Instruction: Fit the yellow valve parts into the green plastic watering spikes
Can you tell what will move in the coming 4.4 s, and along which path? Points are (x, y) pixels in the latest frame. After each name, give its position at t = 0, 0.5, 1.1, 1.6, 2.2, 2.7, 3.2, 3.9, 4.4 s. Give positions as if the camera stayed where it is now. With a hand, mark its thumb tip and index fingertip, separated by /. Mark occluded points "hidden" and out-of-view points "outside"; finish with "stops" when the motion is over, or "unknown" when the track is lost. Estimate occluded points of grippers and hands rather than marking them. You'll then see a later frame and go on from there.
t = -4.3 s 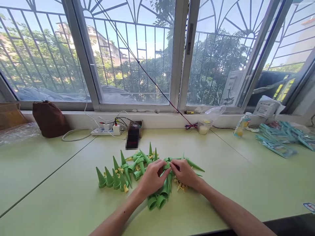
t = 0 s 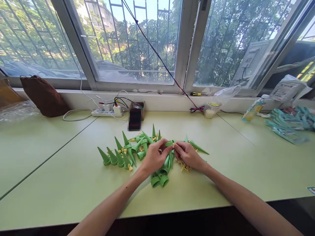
right hand: (174, 144)/(178, 154) (175, 144)/(180, 156) (174, 144)/(180, 152) (175, 144)/(180, 155) (175, 144)/(176, 149) (175, 147)/(178, 154) (177, 145)/(185, 154) (174, 146)/(180, 154) (175, 145)/(182, 153)

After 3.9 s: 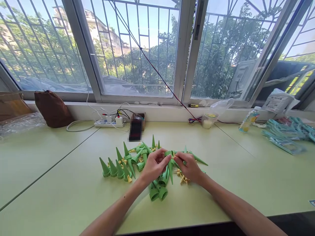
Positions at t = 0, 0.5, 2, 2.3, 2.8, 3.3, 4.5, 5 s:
right hand: (174, 157)/(180, 165) (175, 156)/(182, 164) (174, 155)/(178, 164) (174, 155)/(177, 163) (176, 155)/(180, 165) (174, 156)/(175, 159) (173, 158)/(176, 163) (174, 157)/(181, 165)

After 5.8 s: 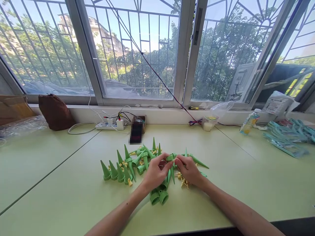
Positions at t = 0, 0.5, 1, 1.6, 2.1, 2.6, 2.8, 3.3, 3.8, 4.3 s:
left hand: (174, 162)/(171, 161) (174, 163)/(172, 163) (171, 158)/(167, 159) (173, 159)/(168, 159) (174, 162)/(171, 161) (173, 163)/(172, 160) (173, 162)/(172, 158) (174, 162)/(172, 154) (172, 163)/(173, 157) (174, 163)/(171, 154)
right hand: (175, 159)/(182, 168) (176, 157)/(180, 167) (174, 160)/(173, 161) (174, 160)/(179, 167) (175, 159)/(179, 166) (175, 159)/(180, 167) (175, 158)/(179, 166) (176, 158)/(179, 166) (176, 158)/(179, 166) (177, 157)/(182, 166)

